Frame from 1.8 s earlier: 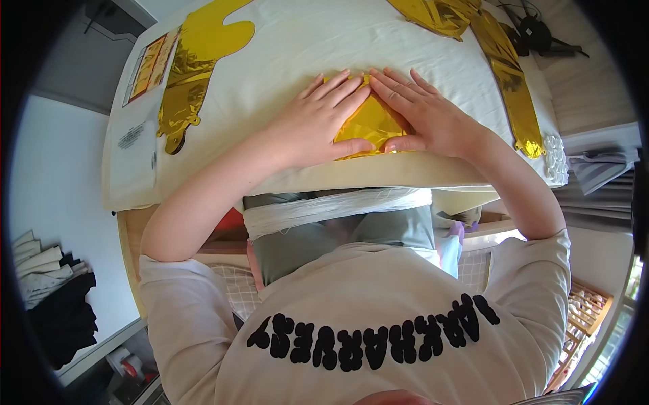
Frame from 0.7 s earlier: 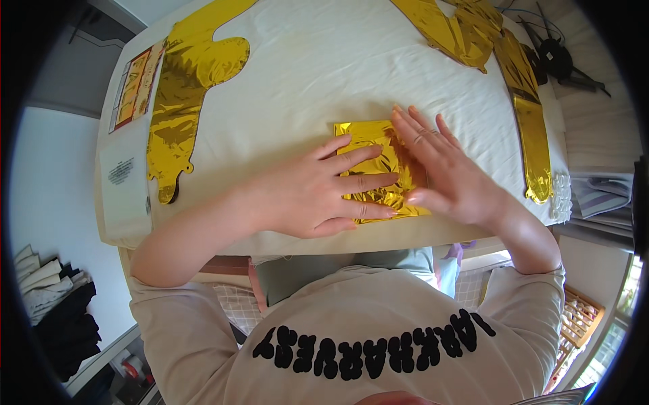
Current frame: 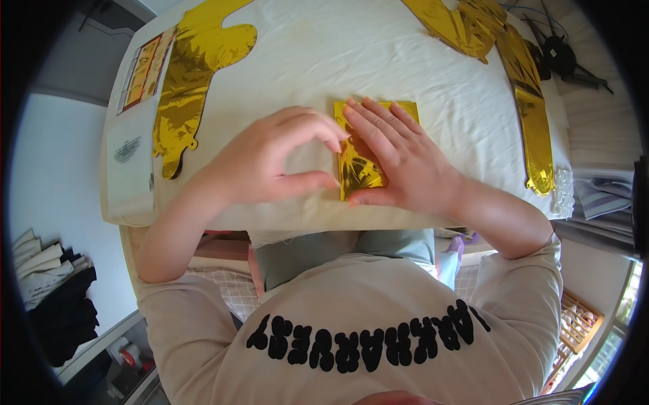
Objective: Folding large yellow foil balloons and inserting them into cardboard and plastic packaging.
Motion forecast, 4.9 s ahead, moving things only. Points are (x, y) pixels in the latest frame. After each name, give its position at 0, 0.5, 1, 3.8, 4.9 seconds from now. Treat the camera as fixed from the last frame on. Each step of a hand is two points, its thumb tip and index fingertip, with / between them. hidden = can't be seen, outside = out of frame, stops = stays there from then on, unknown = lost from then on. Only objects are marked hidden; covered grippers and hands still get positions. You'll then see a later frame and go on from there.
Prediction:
dark-framed eyeglasses: hidden hidden (345, 316) (287, 145) (198, 217)
left hand: (328, 181)/(333, 146) outside (272, 311)/(263, 300) (157, 209)/(162, 204) (164, 218)/(158, 219)
right hand: (353, 202)/(349, 110) (352, 187)/(345, 110) (354, 193)/(346, 117) (353, 191)/(345, 114) (358, 184)/(348, 111)

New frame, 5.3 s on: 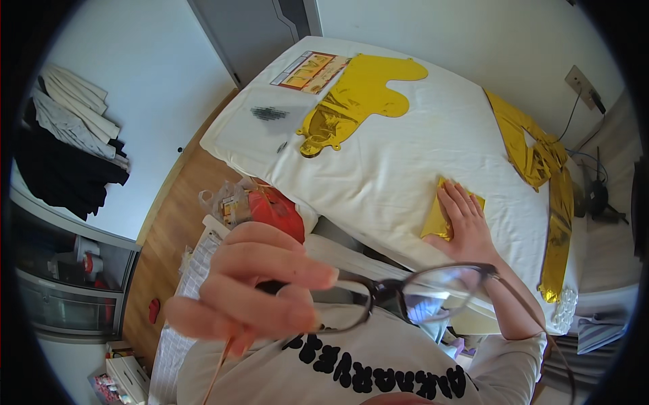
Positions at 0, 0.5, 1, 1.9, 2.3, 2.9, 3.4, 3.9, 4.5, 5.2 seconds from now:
grey cardboard backing card: hidden hidden hidden hidden (339, 70) (314, 30) (394, 167) (391, 179) (393, 178) (389, 183)
left hand: (242, 363)/(205, 323) outside/(219, 400) (250, 64)/(259, 65) (323, 81)/(321, 82) (322, 76)/(324, 77) (292, 24)/(297, 15) (353, 136)/(357, 123) (350, 144)/(355, 156) (363, 157)/(354, 158) (360, 164)/(354, 168)

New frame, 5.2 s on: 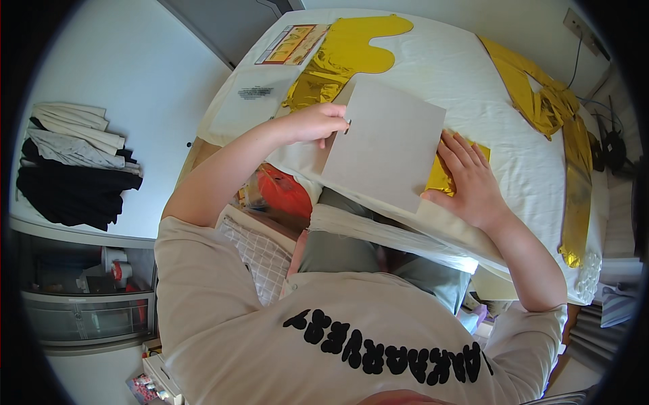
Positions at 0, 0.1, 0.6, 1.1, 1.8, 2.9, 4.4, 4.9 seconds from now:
grey cardboard backing card: (383, 142) (383, 142) (380, 159) (370, 161) (363, 151) (369, 154) stops
left hand: (349, 126)/(344, 132) (348, 125)/(343, 130) (345, 127)/(334, 136) (348, 120)/(338, 131) (344, 108)/(343, 114) (325, 104)/(329, 108) (266, 173)/(267, 159) (264, 176)/(266, 168)

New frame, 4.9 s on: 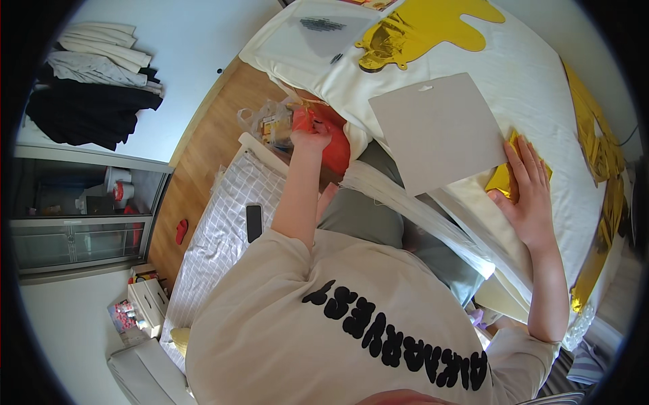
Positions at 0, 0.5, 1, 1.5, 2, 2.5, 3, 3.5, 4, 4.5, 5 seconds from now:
folded gold foil balloon: (518, 170) (518, 170) (518, 170) (518, 170) (518, 170) (518, 170) (518, 170) (518, 170) (532, 210) (523, 248) (513, 244)
grey cardboard backing card: (437, 133) (437, 133) (437, 133) (437, 133) (437, 133) (437, 133) (437, 133) (448, 121) (468, 132) (497, 154) (497, 154)
small white ribbon coil: hidden hidden hidden hidden hidden (511, 132) (450, 138) (504, 158) stops
left hand: (300, 117)/(305, 109) (321, 127)/(325, 120) (409, 170)/(409, 150) (583, 287)/(589, 286) (586, 305)/(587, 302) (482, 120)/(484, 114) (434, 141)/(438, 130) (435, 140)/(445, 103) (468, 152)/(467, 115) (475, 267)/(491, 260) (480, 268)/(505, 250)
right hand: (489, 192)/(510, 143) (490, 190)/(513, 145) (467, 181)/(491, 131) (433, 156)/(446, 114) (459, 179)/(473, 140) (471, 186)/(503, 131) unknown

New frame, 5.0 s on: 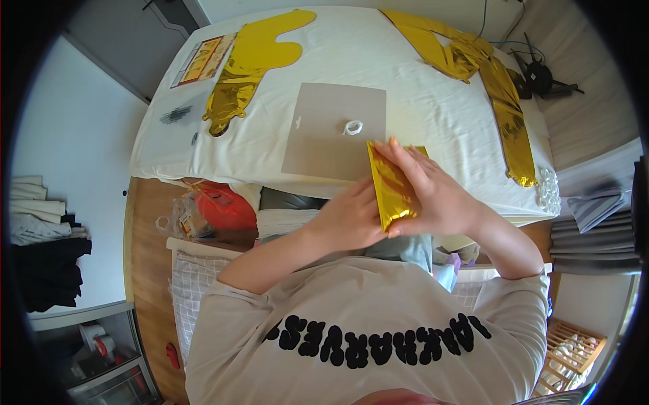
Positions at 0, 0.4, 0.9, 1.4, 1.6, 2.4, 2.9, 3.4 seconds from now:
folded gold foil balloon: (401, 184) (349, 127) stops
left hand: (400, 224)/(409, 194) (337, 180)/(332, 149) (319, 171)/(319, 149) (341, 157)/(343, 108) (343, 161)/(348, 106) (337, 166)/(346, 115) (335, 172)/(330, 115) (334, 166)/(330, 112)
right hand: (391, 236)/(391, 139) (327, 156)/(330, 86) (333, 165)/(333, 96) (336, 169)/(336, 91) (341, 135)/(346, 82) (346, 162)/(335, 98) (348, 180)/(333, 110) (346, 179)/(332, 118)

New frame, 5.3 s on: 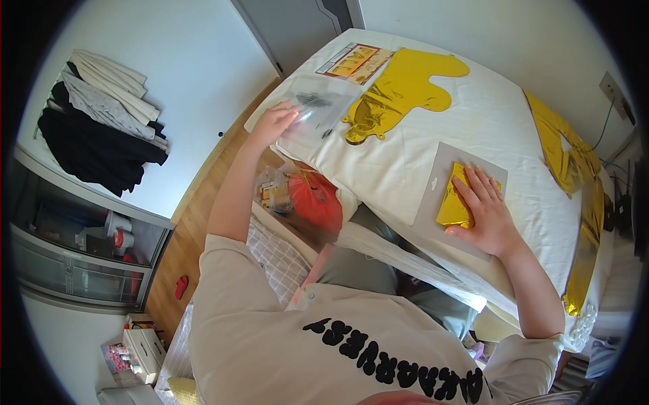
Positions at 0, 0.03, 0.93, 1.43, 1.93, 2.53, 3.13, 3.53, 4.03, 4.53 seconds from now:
folded gold foil balloon: (469, 198) (469, 198) (469, 198) (477, 191) (483, 186) (482, 198) (481, 211) stops
grey cardboard backing card: (459, 198) (459, 198) (459, 198) (471, 192) (476, 189) (475, 199) (473, 208) stops
clear plastic packaging bag: (316, 111) (318, 111) (379, 162) (392, 174) (401, 176) (400, 175) (403, 179) (418, 179) (428, 185) (436, 188)
left hand: (295, 115)/(298, 107) (293, 113)/(296, 105) (393, 209)/(412, 193) (415, 207)/(430, 177) (430, 213)/(442, 173) (423, 206)/(429, 168) (443, 198)/(441, 157) (445, 196)/(452, 162) (464, 208)/(460, 164) (473, 220)/(471, 172)

